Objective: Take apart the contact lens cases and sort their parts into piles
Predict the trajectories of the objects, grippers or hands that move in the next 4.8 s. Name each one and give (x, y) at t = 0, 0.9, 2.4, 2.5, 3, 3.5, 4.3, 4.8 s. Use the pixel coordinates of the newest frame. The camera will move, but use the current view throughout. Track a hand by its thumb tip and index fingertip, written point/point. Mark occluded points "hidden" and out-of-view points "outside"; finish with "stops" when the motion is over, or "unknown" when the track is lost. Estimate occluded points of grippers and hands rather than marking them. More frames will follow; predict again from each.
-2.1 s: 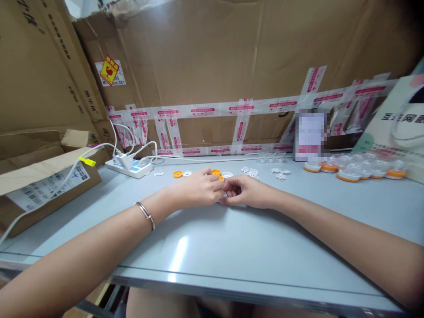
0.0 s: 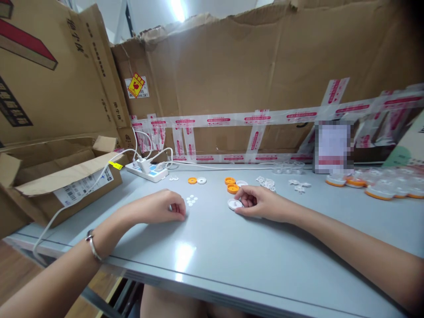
white round disc: (235, 204) (236, 204) (196, 173) stops
small white gear: hidden hidden (234, 204) (234, 204) (236, 205) hidden hidden (173, 178)
orange lens case cap: (335, 182) (335, 182) hidden (331, 184) (324, 199) (258, 216) (242, 208) (242, 207)
clear lens case cover: (337, 174) (337, 174) hidden (333, 175) (326, 189) (260, 206) (243, 197) (242, 196)
white lens basket holder: hidden hidden hidden hidden hidden (259, 207) (241, 198) (241, 198)
white round cap liner: hidden hidden hidden hidden hidden (258, 213) (241, 204) (240, 203)
left hand: (184, 219)/(184, 222) (214, 198)/(214, 196) (194, 174)/(198, 170) (193, 174)/(199, 171) (237, 205)/(237, 201) (235, 208)/(235, 207) (165, 180)/(171, 179) (166, 183)/(169, 180)

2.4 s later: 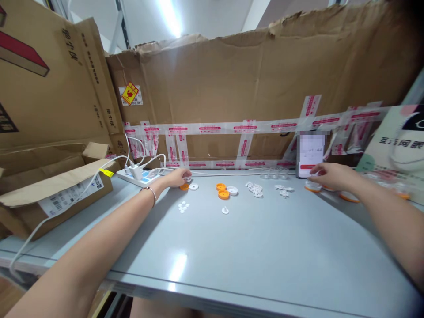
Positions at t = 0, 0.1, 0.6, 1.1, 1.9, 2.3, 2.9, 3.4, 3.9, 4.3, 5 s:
small white gear: (225, 210) (225, 210) (227, 211) hidden hidden (166, 185) hidden hidden hidden hidden hidden
orange lens case cap: hidden (311, 189) (305, 204) (245, 221) (230, 214) (230, 213) (230, 212) (229, 214) (229, 212) (229, 215) (228, 217)
clear lens case cover: hidden (313, 181) (306, 194) (247, 212) (231, 203) stops
white lens basket holder: hidden hidden hidden (246, 212) (230, 205) stops
white round cap liner: hidden hidden hidden (245, 218) (230, 211) (230, 210) (230, 209) (229, 210) (229, 209) (229, 212) (228, 213)
left hand: (187, 181)/(191, 177) (186, 181)/(191, 177) (226, 212)/(227, 207) (224, 214)/(225, 213) (157, 188)/(163, 187) (158, 190)/(162, 187) (189, 189)/(187, 181) (240, 227)/(223, 212) (238, 223)/(225, 213) (235, 228)/(226, 214) (231, 226)/(231, 213)

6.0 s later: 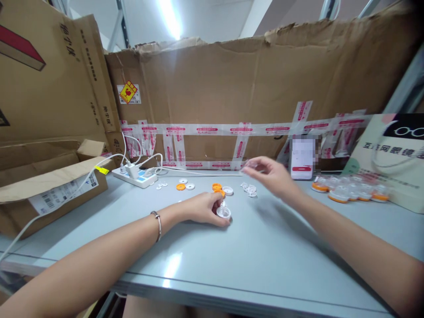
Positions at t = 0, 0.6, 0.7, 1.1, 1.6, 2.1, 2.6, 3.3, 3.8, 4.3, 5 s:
clear lens case cover: (247, 167) (289, 179) (288, 179) (288, 178) hidden hidden hidden hidden hidden hidden hidden
white lens basket holder: (223, 205) (223, 205) (224, 205) (223, 205) (224, 205) (226, 205) (226, 201) (236, 182) (244, 173) (231, 182) (233, 194)
small white basket lid: hidden hidden hidden hidden hidden hidden hidden hidden hidden (231, 182) (234, 194)
left hand: (228, 225)/(221, 212) (227, 224)/(220, 213) (228, 225)/(220, 212) (228, 224)/(220, 212) (230, 226)/(221, 213) (233, 227)/(225, 213) (231, 225)/(227, 214) (228, 207)/(231, 197) (246, 184)/(251, 182) (231, 190)/(236, 181) (229, 197)/(235, 196)
right hand: (247, 171)/(249, 169) (287, 179)/(296, 175) (288, 178)/(295, 174) (289, 181)/(294, 173) (259, 169)/(266, 168) (222, 214)/(231, 212) (228, 204)/(228, 209) (236, 187)/(234, 180) (246, 181)/(254, 181) (238, 183)/(229, 185) (233, 195)/(225, 198)

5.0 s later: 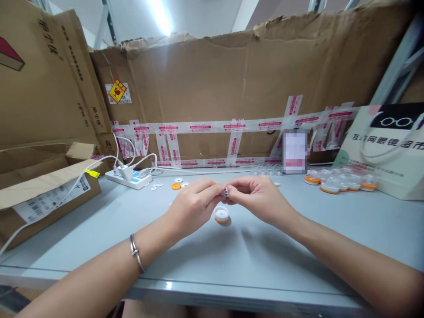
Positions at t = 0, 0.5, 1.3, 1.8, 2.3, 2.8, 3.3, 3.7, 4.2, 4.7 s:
white lens basket holder: (225, 192) (224, 189) (213, 180) (219, 182) (223, 182) (223, 190) (223, 191) (222, 191) (223, 192) (224, 187)
small white basket lid: (227, 192) (226, 189) (247, 181) hidden hidden hidden hidden hidden hidden hidden
small white basket lid: hidden hidden hidden hidden hidden (224, 190) (224, 191) (223, 191) (225, 192) (233, 186)
left hand: (222, 195)/(228, 193) (221, 194)/(227, 189) (216, 184)/(220, 180) (220, 185)/(221, 177) (220, 189)/(225, 182) (221, 191)/(224, 190) (221, 193)/(224, 192) (219, 192)/(223, 192) (221, 194)/(225, 191) (226, 193)/(224, 186)
right hand: (226, 192)/(218, 196) (220, 187)/(222, 193) (248, 183)/(247, 183) (226, 182)/(223, 183) (224, 183)/(220, 185) (222, 188)/(214, 188) (221, 189)/(213, 192) (220, 190)/(215, 193) (222, 190)/(221, 193) (231, 184)/(230, 186)

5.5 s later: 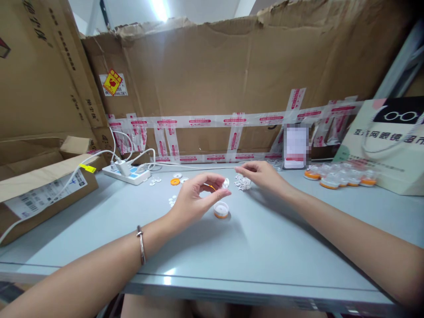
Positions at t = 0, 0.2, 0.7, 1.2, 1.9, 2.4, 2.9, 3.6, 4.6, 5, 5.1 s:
white lens basket holder: (225, 183) (223, 184) (262, 165) (269, 180) stops
white round cap liner: (221, 208) (221, 208) (221, 208) (221, 208) (221, 207) (225, 188) (227, 189) (225, 184) stops
left hand: (230, 191)/(226, 184) (227, 191)/(223, 184) (224, 190)/(221, 182) (221, 185)/(223, 189) (228, 221)/(220, 209) (223, 221)/(221, 212) (223, 220)/(222, 211) (226, 224)/(222, 209) (216, 208)/(221, 213) (221, 208)/(223, 214) (221, 208)/(223, 215)
right hand: (234, 170)/(236, 177) (224, 177)/(224, 184) (257, 164)/(261, 166) (268, 181)/(280, 181) (221, 222)/(224, 208) (226, 196)/(226, 190) (228, 194)/(227, 189) (230, 185)/(230, 184) (222, 222)/(219, 210) (226, 222)/(221, 212) (227, 223)/(221, 212)

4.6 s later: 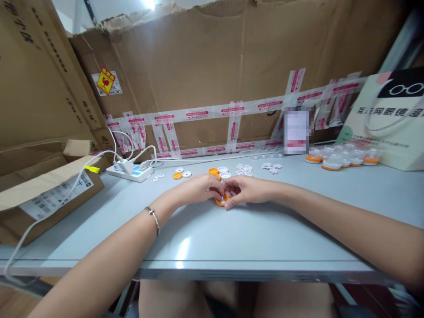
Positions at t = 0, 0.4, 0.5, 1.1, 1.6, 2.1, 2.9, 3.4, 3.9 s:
tiny white gear: hidden hidden hidden hidden (178, 182) (179, 191) (181, 189) hidden hidden
left hand: (219, 197)/(224, 202) (223, 197)/(226, 203) (223, 197)/(226, 204) (224, 195)/(226, 201) (177, 183)/(179, 185) (177, 191)/(178, 193) (179, 185)/(181, 190) (226, 201)/(231, 206) (228, 199)/(230, 205)

